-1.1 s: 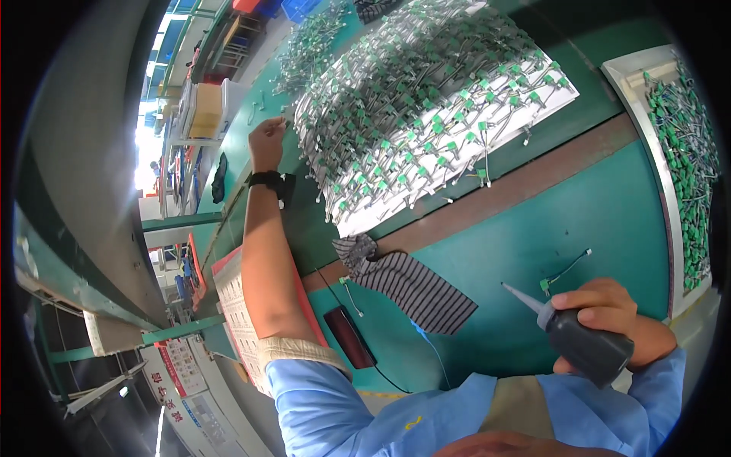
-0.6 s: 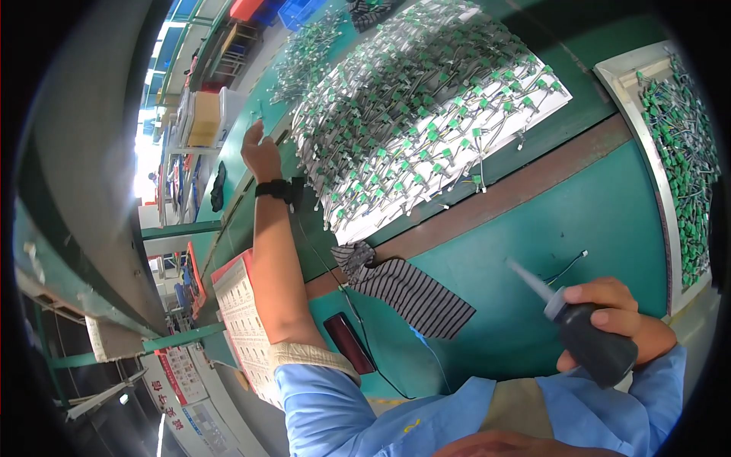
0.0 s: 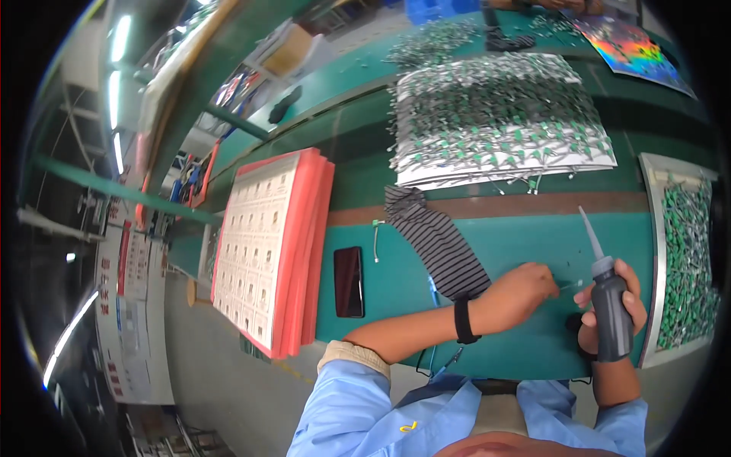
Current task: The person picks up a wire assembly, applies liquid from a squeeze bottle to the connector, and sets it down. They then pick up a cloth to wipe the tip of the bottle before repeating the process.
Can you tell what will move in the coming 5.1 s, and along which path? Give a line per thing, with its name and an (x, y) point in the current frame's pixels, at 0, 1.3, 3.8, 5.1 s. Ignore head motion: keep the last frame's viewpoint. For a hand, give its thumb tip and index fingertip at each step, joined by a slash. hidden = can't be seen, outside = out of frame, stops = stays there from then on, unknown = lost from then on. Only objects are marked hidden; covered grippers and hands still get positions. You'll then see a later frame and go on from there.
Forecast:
dark squeeze bottle with nozzle: (610, 311) (583, 293) (567, 338) (581, 339)
wire assembly with green connector: (563, 287) (510, 324) (523, 274) (525, 255)
left hand: (536, 301)/(549, 292) (512, 314)/(526, 233) (509, 276)/(510, 275) (502, 256)/(517, 259)
right hand: (583, 327)/(629, 298) (556, 328)/(584, 288) (532, 356)/(570, 309) (544, 358)/(590, 311)

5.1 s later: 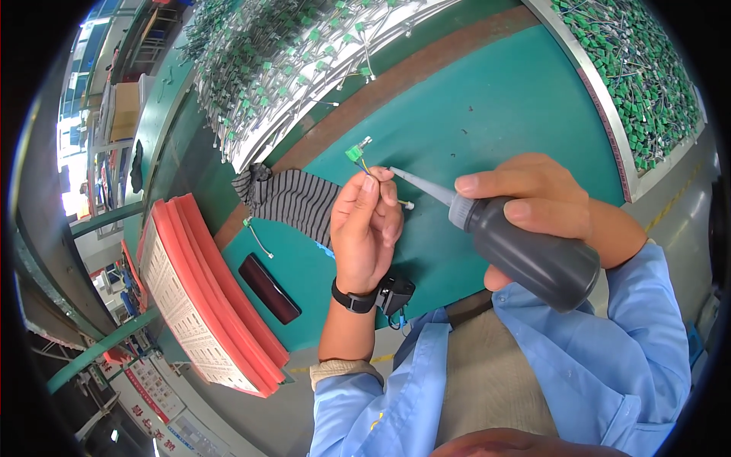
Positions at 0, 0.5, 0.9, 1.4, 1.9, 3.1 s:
dark squeeze bottle with nozzle: (525, 248) (517, 246) (515, 246) (495, 247) (496, 246) (516, 222)
wire assembly with green connector: (371, 175) (373, 176) (377, 179) (387, 185) (389, 185) (346, 184)
left hand: (364, 181)/(387, 171) (369, 177)/(395, 168) (373, 177)/(404, 173) (388, 184)/(415, 184) (392, 186)/(414, 189) (335, 186)/(360, 177)
right hand: (488, 285)/(515, 212) (484, 285)/(500, 208) (478, 282)/(491, 210) (461, 276)/(469, 216) (461, 274)/(472, 213) (470, 251)/(491, 175)

